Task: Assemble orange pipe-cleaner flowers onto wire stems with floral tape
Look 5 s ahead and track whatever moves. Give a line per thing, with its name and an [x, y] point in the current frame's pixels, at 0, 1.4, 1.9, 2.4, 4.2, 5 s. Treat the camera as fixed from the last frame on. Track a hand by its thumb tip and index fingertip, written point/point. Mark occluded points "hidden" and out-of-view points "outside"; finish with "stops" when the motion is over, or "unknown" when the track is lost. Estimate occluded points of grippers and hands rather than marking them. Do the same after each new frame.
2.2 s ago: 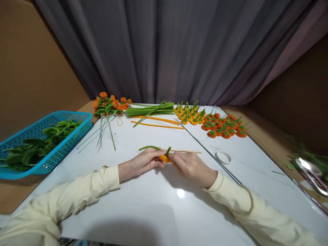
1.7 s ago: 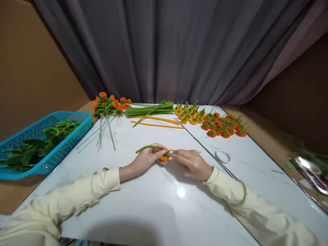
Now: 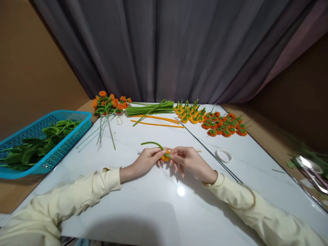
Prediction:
orange pipe-cleaner flower with green stem: [166, 155] [151, 148] [151, 147] stops
thin wooden stick: [187, 151] [183, 153] [180, 154] [181, 154] hidden [166, 152]
left hand: [168, 152]/[171, 157] [158, 140]/[155, 148] [157, 140]/[156, 147] [155, 141]/[153, 143] [156, 142]/[156, 147] [155, 140]/[154, 145]
right hand: [167, 155]/[170, 159] [179, 155]/[174, 151] [179, 157]/[177, 154] [180, 157]/[178, 154] unknown

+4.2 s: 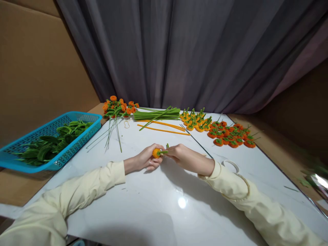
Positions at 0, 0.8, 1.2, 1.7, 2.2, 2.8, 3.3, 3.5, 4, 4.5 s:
orange pipe-cleaner flower with green stem: [158, 152] [157, 151] [159, 149] [161, 149] [162, 146] [161, 148] stops
thin wooden stick: hidden [173, 158] [175, 161] [177, 164] [180, 167] [178, 169] [176, 171] [176, 172] [179, 167] [185, 159]
left hand: [162, 148]/[162, 153] [161, 146]/[160, 151] [163, 143]/[162, 147] [163, 143]/[159, 145] [164, 145]/[163, 143] [162, 143]/[165, 145] [163, 144]/[165, 146] [163, 145]/[166, 145] [162, 143]/[165, 145] [161, 148]/[168, 144]

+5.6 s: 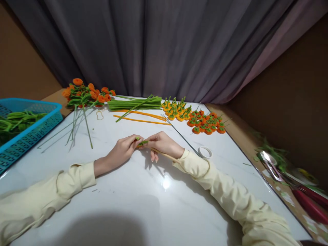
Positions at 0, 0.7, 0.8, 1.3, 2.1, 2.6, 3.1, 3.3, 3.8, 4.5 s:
orange pipe-cleaner flower with green stem: [140, 143] [139, 141] [139, 141] [141, 145] [141, 149] [141, 151] [142, 148] [142, 149] stops
thin wooden stick: [163, 154] [162, 147] [161, 148] [166, 150] [166, 150] [166, 150] hidden hidden hidden hidden
left hand: [141, 140]/[143, 142] [141, 136]/[142, 137] [141, 136]/[143, 137] [143, 141]/[144, 144] [145, 143]/[143, 146] [146, 145]/[144, 147] [145, 145]/[143, 153] [147, 144]/[145, 151] [141, 151]/[139, 153] [141, 150]/[142, 152]
right hand: [146, 145]/[141, 149] [149, 142]/[146, 141] [148, 142]/[148, 143] [144, 146]/[145, 148] [145, 147]/[148, 149] [145, 149]/[149, 149] [152, 153]/[145, 155] [151, 154]/[147, 156] [149, 153]/[146, 153] [149, 156]/[150, 156]

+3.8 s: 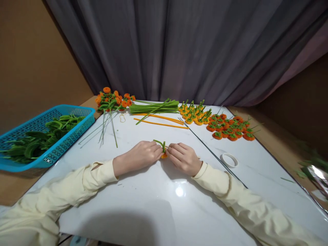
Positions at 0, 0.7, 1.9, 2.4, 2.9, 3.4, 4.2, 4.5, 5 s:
left hand: [161, 154]/[158, 155] [161, 152]/[161, 154] [165, 152]/[168, 149] [165, 152]/[166, 147] [166, 151]/[164, 146] [166, 151]/[162, 146] [162, 152]/[162, 150] [162, 153]/[163, 151] [162, 153]/[162, 153]
right hand: [169, 155]/[165, 155] [168, 159]/[169, 159] [170, 156]/[166, 156] [166, 150]/[169, 151] stops

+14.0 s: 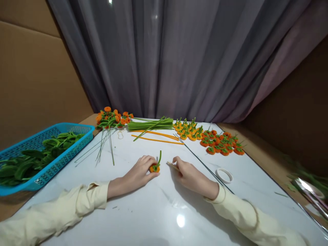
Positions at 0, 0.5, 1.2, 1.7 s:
orange pipe-cleaner flower with green stem: [155, 167] [159, 180] [162, 176] [161, 176]
thin wooden stick: [178, 169] [179, 184] [182, 183] [182, 182]
left hand: [159, 173]/[158, 167] [161, 185]/[165, 176] [164, 185]/[165, 174] [163, 182]/[165, 175]
right hand: [180, 174]/[173, 167] [164, 169]/[169, 177] [169, 168]/[173, 171] [169, 169]/[174, 172]

